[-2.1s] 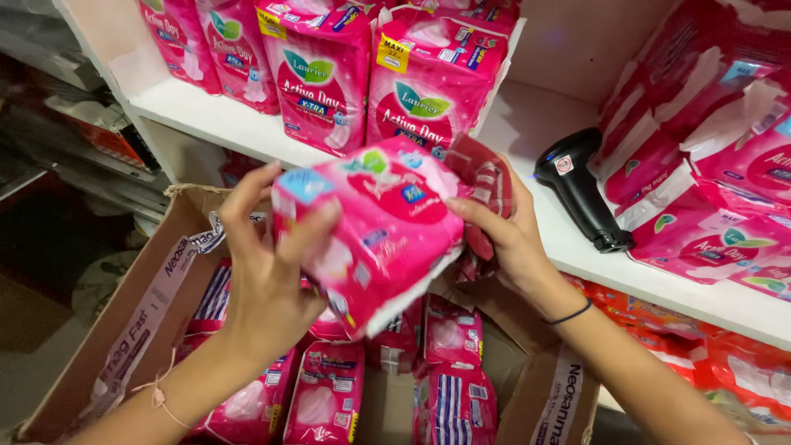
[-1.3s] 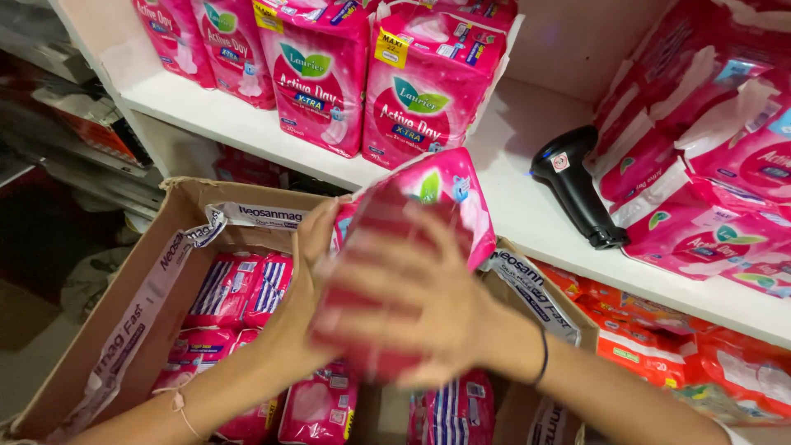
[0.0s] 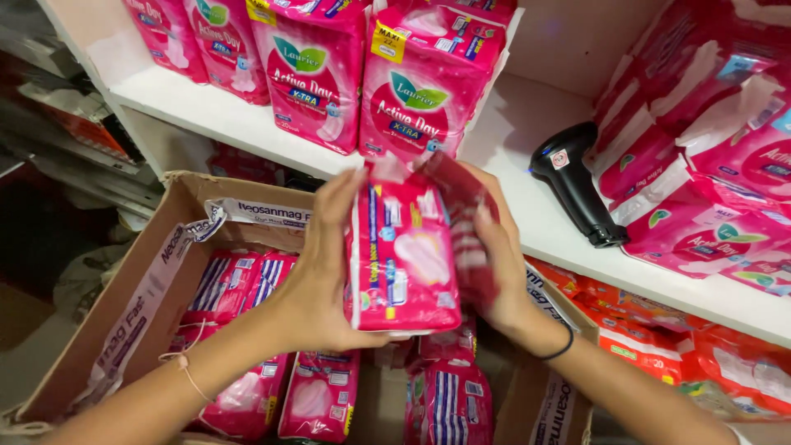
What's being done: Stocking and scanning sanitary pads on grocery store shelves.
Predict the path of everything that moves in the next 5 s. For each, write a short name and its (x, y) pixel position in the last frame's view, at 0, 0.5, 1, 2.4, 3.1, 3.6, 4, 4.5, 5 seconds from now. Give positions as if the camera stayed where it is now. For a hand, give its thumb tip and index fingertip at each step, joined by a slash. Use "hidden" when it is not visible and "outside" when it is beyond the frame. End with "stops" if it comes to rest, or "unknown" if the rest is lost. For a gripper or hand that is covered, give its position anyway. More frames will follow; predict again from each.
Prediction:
pink Laurier sanitary pad pack with blue label: (403, 253) (380, 290) (379, 301) (359, 222) (374, 280) (378, 310) (351, 260) (331, 259) (335, 313)
dark red checked cloth: (467, 235) (396, 265) (416, 247) (453, 206) (475, 228) (410, 244) (427, 237) (416, 227) (386, 258)
left hand: (401, 336)/(355, 172) (390, 359)/(351, 190) (385, 354)/(356, 216) (283, 199)/(331, 181) (369, 288)/(344, 202) (389, 317)/(353, 207) (366, 300)/(327, 185) (351, 311)/(312, 198) (355, 337)/(339, 228)
right hand: (486, 210)/(458, 210) (404, 362)/(358, 297) (423, 330)/(393, 257) (419, 250)/(471, 152) (479, 252)/(477, 170) (396, 310)/(389, 228) (412, 280)/(425, 199) (401, 307)/(401, 195) (369, 335)/(374, 226)

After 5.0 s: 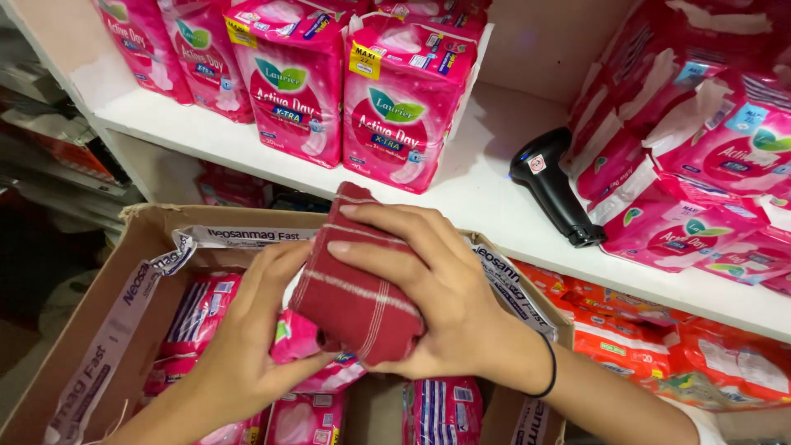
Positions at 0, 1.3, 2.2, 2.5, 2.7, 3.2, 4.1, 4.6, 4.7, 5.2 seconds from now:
pink Laurier sanitary pad pack with blue label: (315, 331) (338, 384) (262, 312) (287, 335) (297, 310) (313, 311) (339, 319) (306, 274) (256, 252) (273, 239)
dark red checked cloth: (361, 274) (318, 280) (312, 359) (340, 322) (323, 369) (388, 273) (387, 259) (328, 358) (350, 348) (353, 362)
left hand: (338, 353)/(316, 245) (256, 363)/(325, 323) (158, 249)/(257, 221) (252, 292)/(310, 285) (227, 269)/(306, 241) (271, 238)/(251, 202) (290, 256)/(322, 260) (221, 228)/(276, 233) (153, 207)/(258, 204) (214, 235)/(247, 226)
right hand: (348, 352)/(346, 244) (306, 369)/(312, 260) (342, 442)/(284, 441) (336, 425)/(305, 340) (341, 436)/(290, 426) (329, 332)/(383, 191) (359, 314)/(369, 213) (348, 441)/(266, 429) (339, 412)/(284, 399) (341, 393)/(293, 388)

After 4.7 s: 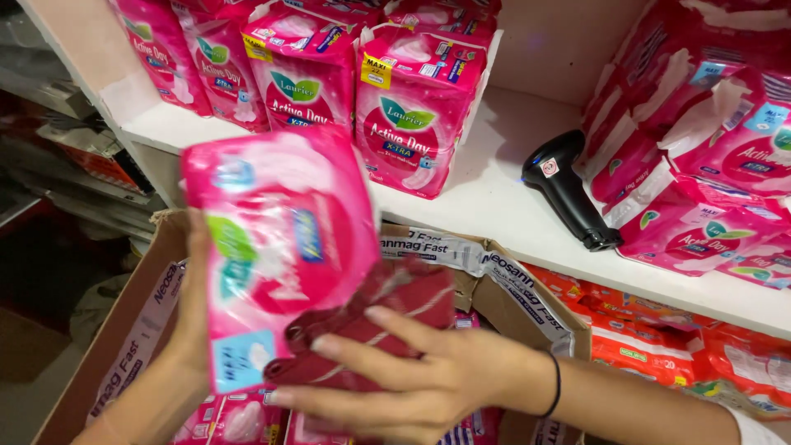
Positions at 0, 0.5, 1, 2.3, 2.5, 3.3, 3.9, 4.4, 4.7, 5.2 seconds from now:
pink Laurier sanitary pad pack with blue label: (278, 253) (293, 242) (310, 260) (345, 261) (337, 256) (413, 271) (432, 255) (426, 236) (427, 239) (430, 242)
dark red checked cloth: (368, 340) (367, 357) (445, 281) (486, 193) (504, 196) stops
black handheld barcode scanner: (566, 190) (566, 190) (566, 190) (566, 190) (566, 190) (566, 190) (566, 190) (566, 190) (561, 186) (581, 128)
left hand: (185, 211)/(279, 208) (238, 237)/(268, 230) (222, 248)/(245, 212) (301, 264)/(290, 203) (295, 250)/(290, 204) (384, 327)/(327, 215) (418, 304)/(359, 190) (410, 279)/(368, 190) (409, 280)/(364, 193) (406, 282)/(361, 196)
right hand: (357, 406)/(306, 392) (359, 389)/(313, 383) (425, 320)/(418, 206) (463, 189)/(480, 159) (454, 223)/(469, 197) (476, 222)/(448, 178) (453, 297)/(480, 188) (473, 313)/(474, 166) (560, 178)/(585, 150) (572, 147)/(623, 84)

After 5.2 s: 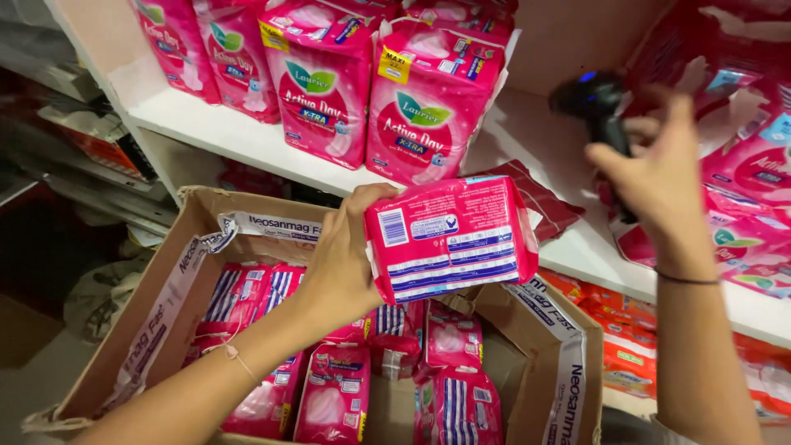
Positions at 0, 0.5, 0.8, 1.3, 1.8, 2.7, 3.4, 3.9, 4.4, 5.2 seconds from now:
pink Laurier sanitary pad pack with blue label: (451, 239) (454, 249) (455, 252) (472, 253) (453, 254) (482, 258) (689, 17) (552, 43) (544, 37) (588, 28)
black handheld barcode scanner: (606, 133) (632, 277) (608, 309) (634, 111) (569, 180) (579, 174) stops
left hand: (423, 278)/(386, 189) (436, 279)/(406, 196) (435, 281)/(408, 201) (427, 283)/(407, 201) (435, 298)/(447, 315) (420, 310)/(379, 174) (437, 307)/(416, 202) (564, 222)/(577, 160) (543, 83)/(504, 67) (611, 135)/(611, 83)
right hand: (593, 153)/(648, 93) (679, 299)/(655, 150) (677, 372)/(647, 208) (626, 182)/(662, 83) (549, 189)/(580, 164) (525, 326)/(566, 218) (664, 86)/outside (537, 82)/(586, 11) (542, 85)/(564, 76) (585, 51)/(599, 29)

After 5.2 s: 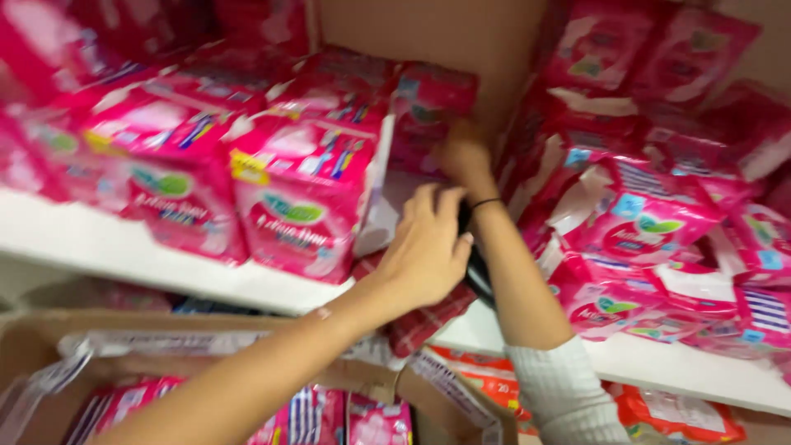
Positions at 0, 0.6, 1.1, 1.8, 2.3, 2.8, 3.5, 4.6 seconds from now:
pink Laurier sanitary pad pack with blue label: (430, 117) (410, 137) stops
left hand: (463, 235)/(450, 186) outside outside outside outside outside outside outside/(283, 422)
right hand: (434, 138)/(439, 119) outside unknown

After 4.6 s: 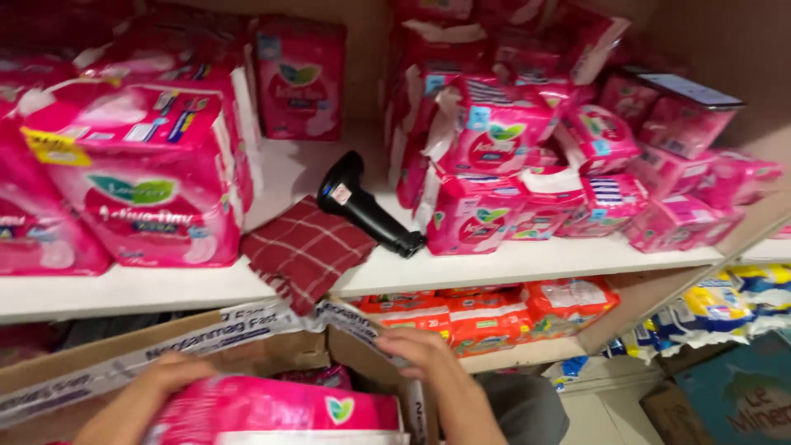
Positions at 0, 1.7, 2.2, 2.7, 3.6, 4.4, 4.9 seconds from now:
dark red checked cloth: (307, 251) (282, 253) (325, 187) (48, 370) (125, 349) outside outside
pink Laurier sanitary pad pack with blue label: (278, 418) hidden hidden (218, 441) (214, 393) (210, 350) (208, 332)
right hand: (386, 408)/(387, 348) (285, 267)/(261, 234) (346, 198)/(341, 136) outside (116, 387)/(64, 330) outside outside

